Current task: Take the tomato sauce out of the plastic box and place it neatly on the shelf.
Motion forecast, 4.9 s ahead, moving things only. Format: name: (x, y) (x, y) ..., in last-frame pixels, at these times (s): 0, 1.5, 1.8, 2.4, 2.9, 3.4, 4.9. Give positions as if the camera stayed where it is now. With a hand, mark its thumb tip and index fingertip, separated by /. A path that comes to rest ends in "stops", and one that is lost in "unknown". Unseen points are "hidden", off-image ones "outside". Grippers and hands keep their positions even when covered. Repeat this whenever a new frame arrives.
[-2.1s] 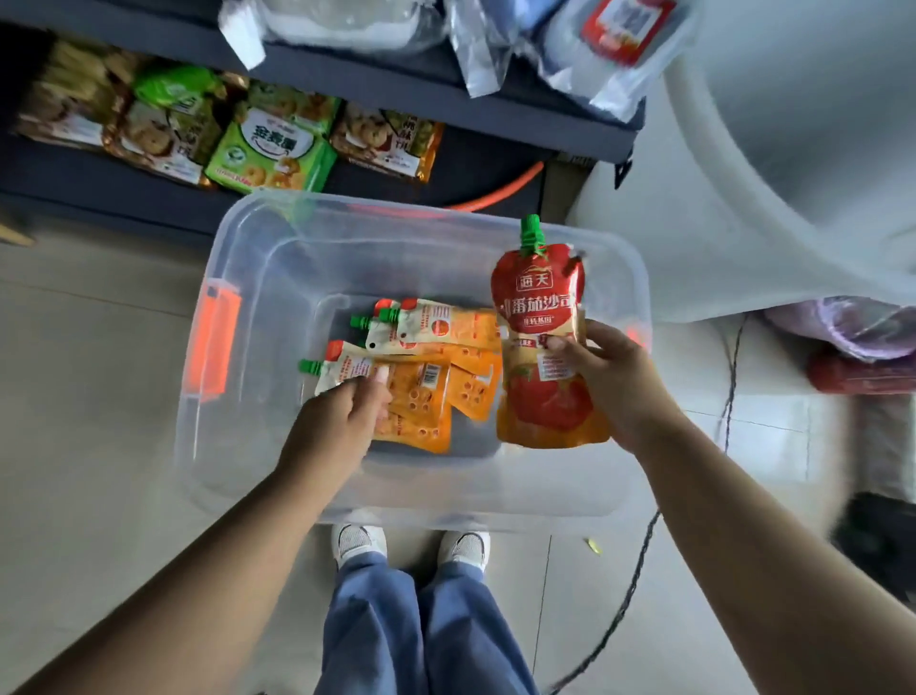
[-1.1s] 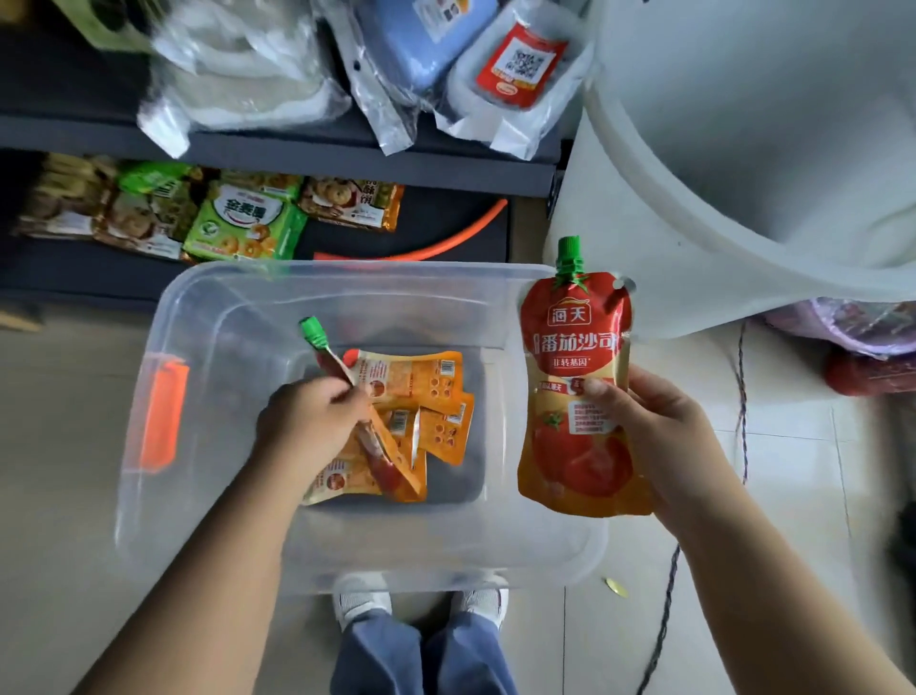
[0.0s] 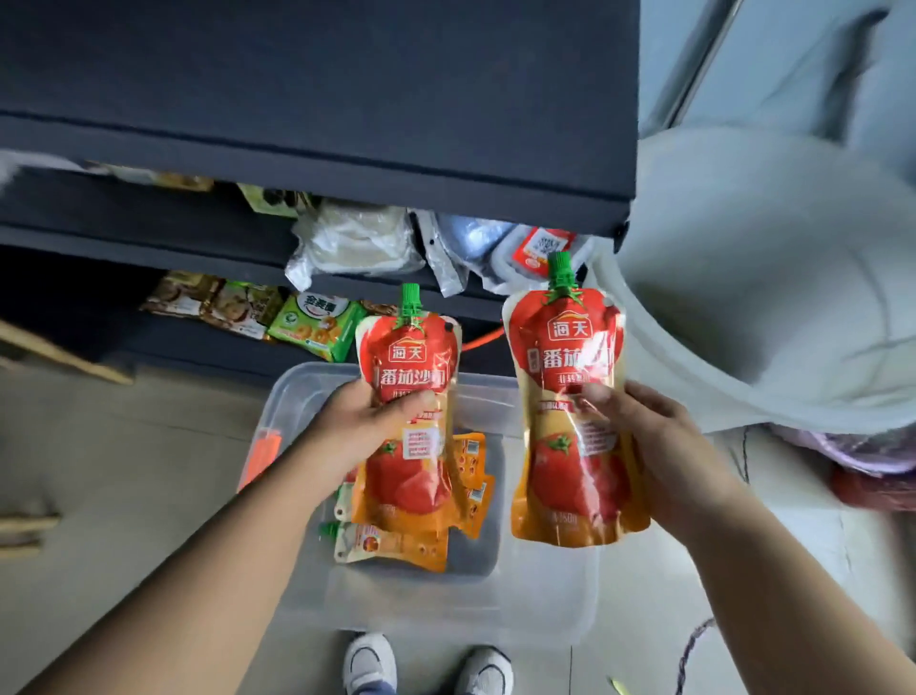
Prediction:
red tomato sauce pouch: (571, 416) hidden hidden hidden hidden hidden outside
red tomato sauce pouch: (406, 418) hidden hidden hidden hidden hidden outside

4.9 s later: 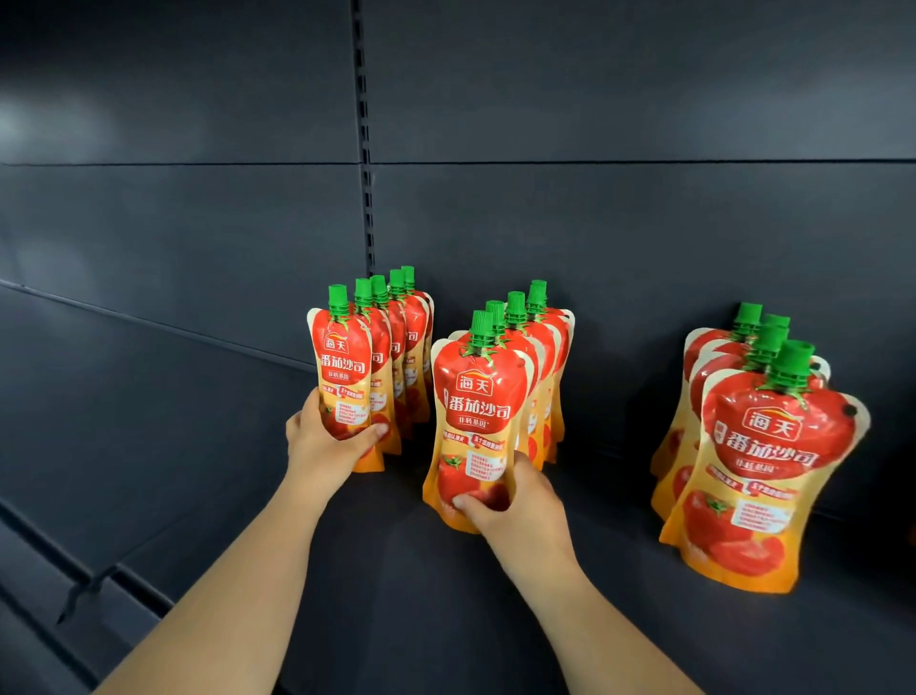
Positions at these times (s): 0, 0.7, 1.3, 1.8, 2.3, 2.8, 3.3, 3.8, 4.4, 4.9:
red tomato sauce pouch: (478, 430) (489, 450) stops
left hand: (383, 419)/(328, 382) (446, 659)/(440, 622) unknown
right hand: (451, 490)/(491, 441) (538, 624)/(578, 531) unknown

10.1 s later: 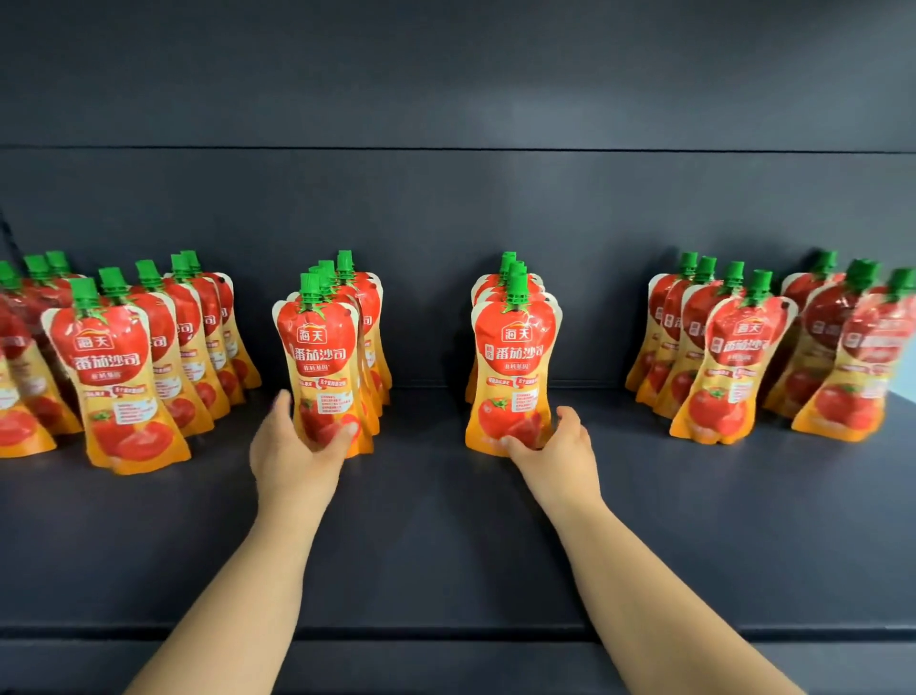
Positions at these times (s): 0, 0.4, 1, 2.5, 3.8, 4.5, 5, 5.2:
red tomato sauce pouch: (511, 373) (531, 372) stops
red tomato sauce pouch: (323, 373) (342, 390) stops
left hand: (351, 422)/(287, 388) (581, 677)/(598, 659) outside outside outside outside outside outside
right hand: (505, 431)/(550, 404) outside/(732, 629) outside outside outside outside outside outside

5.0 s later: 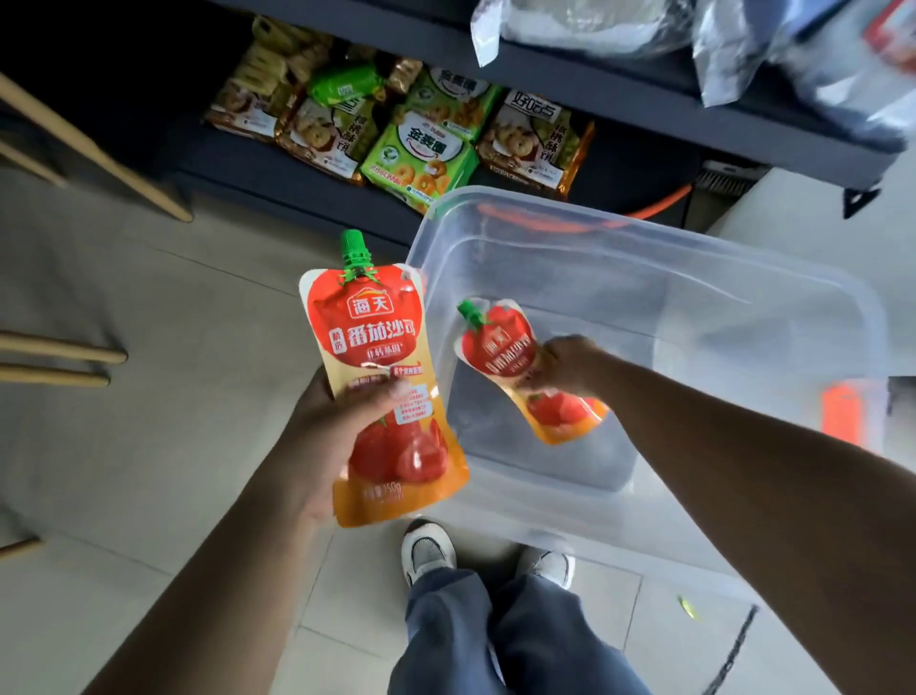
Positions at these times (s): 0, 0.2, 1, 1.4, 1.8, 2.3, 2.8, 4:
red tomato sauce pouch: (384, 390) (349, 303) hidden hidden hidden hidden hidden hidden
red tomato sauce pouch: (527, 371) (541, 281) hidden hidden hidden hidden hidden hidden
left hand: (423, 393)/(408, 350) (396, 288)/(372, 257) unknown
right hand: (514, 388)/(534, 380) (523, 318)/(514, 291) unknown

